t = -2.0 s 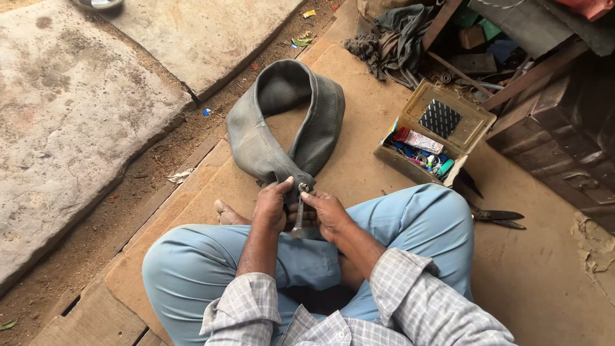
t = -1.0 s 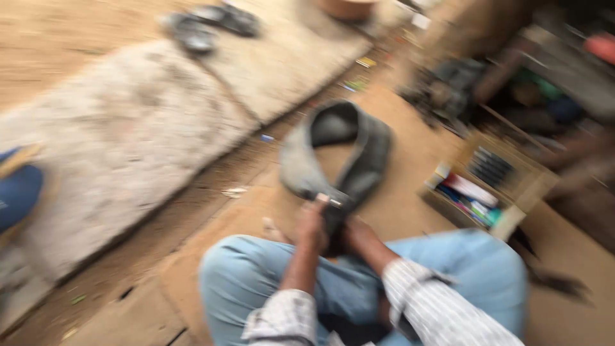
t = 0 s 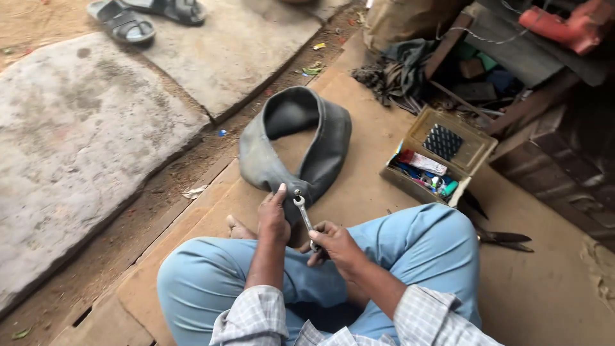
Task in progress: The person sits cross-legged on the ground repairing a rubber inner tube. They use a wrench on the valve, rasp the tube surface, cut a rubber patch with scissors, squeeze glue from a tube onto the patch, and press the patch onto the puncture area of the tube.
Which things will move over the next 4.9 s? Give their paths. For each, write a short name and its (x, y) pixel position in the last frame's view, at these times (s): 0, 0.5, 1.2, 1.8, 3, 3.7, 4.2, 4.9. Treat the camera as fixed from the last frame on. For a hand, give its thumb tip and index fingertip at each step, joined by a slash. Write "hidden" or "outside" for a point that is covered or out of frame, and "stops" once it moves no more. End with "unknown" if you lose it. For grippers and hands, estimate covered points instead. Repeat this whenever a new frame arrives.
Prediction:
grey rubber inner tube: (273, 170) (276, 171) (284, 170) (284, 170) (283, 172) (289, 171) stops
small steel wrench: (307, 220) (304, 216) (327, 182) (320, 211) (344, 191) (325, 197) (322, 193) (319, 196)
small metal valve nut: (297, 193) (306, 194) (316, 198) (318, 196) (309, 194) hidden hidden hidden
left hand: (283, 185)/(289, 185) (293, 188)/(298, 188) (301, 192)/(307, 193) (297, 190)/(304, 194) (293, 186)/(302, 185) (320, 208)/(319, 199) stops
right hand: (312, 231)/(310, 235) (306, 223)/(302, 230) (331, 165)/(335, 169) (316, 253)/(316, 237) (357, 201)/(345, 203) (321, 197)/(331, 195) (321, 197)/(327, 192) (323, 201)/(318, 193)

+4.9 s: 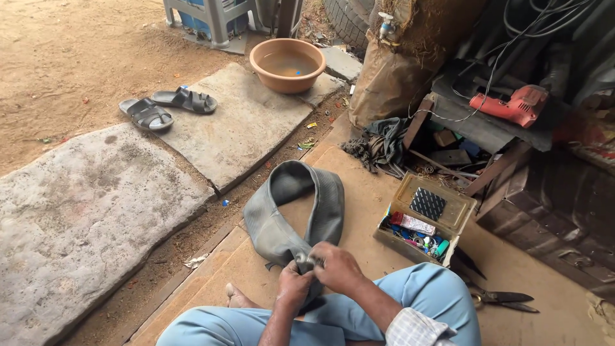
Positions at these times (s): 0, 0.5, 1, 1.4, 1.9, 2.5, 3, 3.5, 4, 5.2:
right hand: (317, 265)/(312, 257) (319, 265)/(317, 256) (312, 267)/(314, 255) (317, 257)/(316, 255) (314, 256)/(317, 254) (313, 260)/(317, 257) stops

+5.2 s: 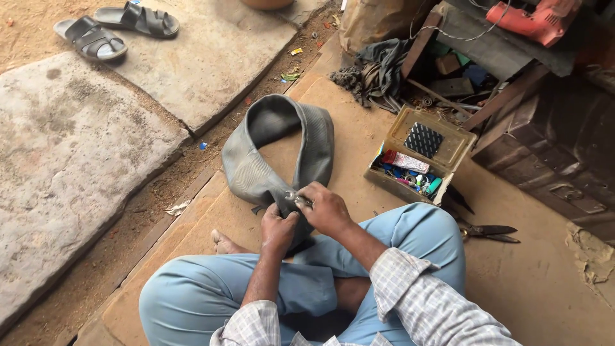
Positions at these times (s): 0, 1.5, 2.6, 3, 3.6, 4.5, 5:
grey rubber inner tube: (262, 177) (262, 175) (274, 178) (272, 151) (240, 188) (239, 192) (230, 185)
small steel wrench: (301, 200) (305, 197) (375, 160) (381, 151) (347, 188) (353, 194) (353, 194)
left hand: (296, 211)/(294, 202) (295, 210)/(292, 202) (292, 206)/(288, 191) (271, 175)/(264, 153) (263, 201)/(256, 201) (238, 192)/(247, 192) (255, 197)/(251, 197)
right hand: (297, 202)/(304, 197) (296, 205)/(301, 195) (368, 152)/(369, 157) (371, 152)/(374, 154) (348, 192)/(354, 191) (302, 208)/(302, 169) (269, 213)/(268, 199)

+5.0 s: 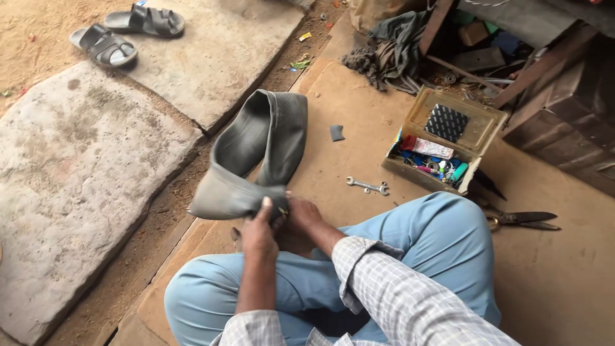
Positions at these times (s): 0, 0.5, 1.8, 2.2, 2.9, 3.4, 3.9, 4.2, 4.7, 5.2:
grey rubber inner tube: (240, 187) (246, 192) (249, 188) (248, 189) (250, 188) (254, 187) (252, 188) stops
red and white glue tube: (428, 147) (428, 147) (437, 135) (424, 152) (435, 144) (423, 152) stops
left hand: (265, 199)/(262, 198) (264, 202)/(262, 207) (265, 199)/(267, 205) (262, 199)/(264, 208) (252, 198)/(259, 196) (262, 197)/(265, 203) stops
right hand: (281, 213)/(280, 198) (318, 208)/(316, 195) (459, 146)/(458, 141) (447, 156)/(448, 150) (460, 141)/(464, 135) (433, 183)/(443, 177) (434, 193)/(421, 183) (458, 160)/(451, 156) (462, 168)/(457, 170) (464, 174)/(458, 168)

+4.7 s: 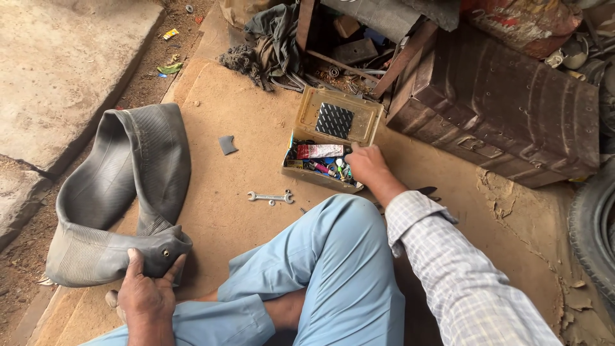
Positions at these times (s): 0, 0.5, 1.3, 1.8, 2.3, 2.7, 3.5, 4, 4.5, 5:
grey rubber inner tube: (117, 243) (113, 246) (116, 248) (109, 248) (100, 254) (110, 244) (108, 253) (109, 252) (109, 250) (107, 247)
small teal cylinder: (352, 170) (349, 174) (330, 141) (229, 222) (243, 209) (338, 146) (311, 160) stops
left hand: (128, 252)/(144, 251) (128, 253)/(145, 249) (126, 256)/(144, 254) (121, 263)/(106, 278) (129, 263)/(117, 268) (141, 248)/(148, 245) (146, 249)/(164, 251) (145, 248)/(160, 252) (140, 249)/(154, 253) (140, 247)/(154, 252)
right hand: (356, 163)/(352, 164) (358, 168)/(352, 163) (330, 137)/(326, 131) (237, 214)/(224, 199) (245, 204)/(240, 196) (331, 146)/(335, 133) (265, 198)/(258, 190) (267, 198)/(267, 195) (329, 134)/(328, 131) (315, 161)/(319, 153)

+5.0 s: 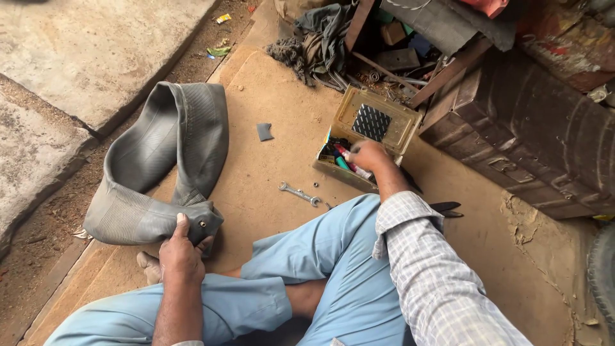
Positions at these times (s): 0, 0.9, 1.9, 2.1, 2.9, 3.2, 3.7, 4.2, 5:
red and white glue tube: (354, 161) (361, 146) stops
right hand: (348, 159)/(352, 152) (355, 159)/(361, 157) (341, 168)/(345, 167) (341, 171)/(340, 145) (358, 157)/(364, 147) (355, 146)/(362, 142) (346, 172)/(338, 169) (348, 174)/(333, 178) (360, 175)/(360, 177)

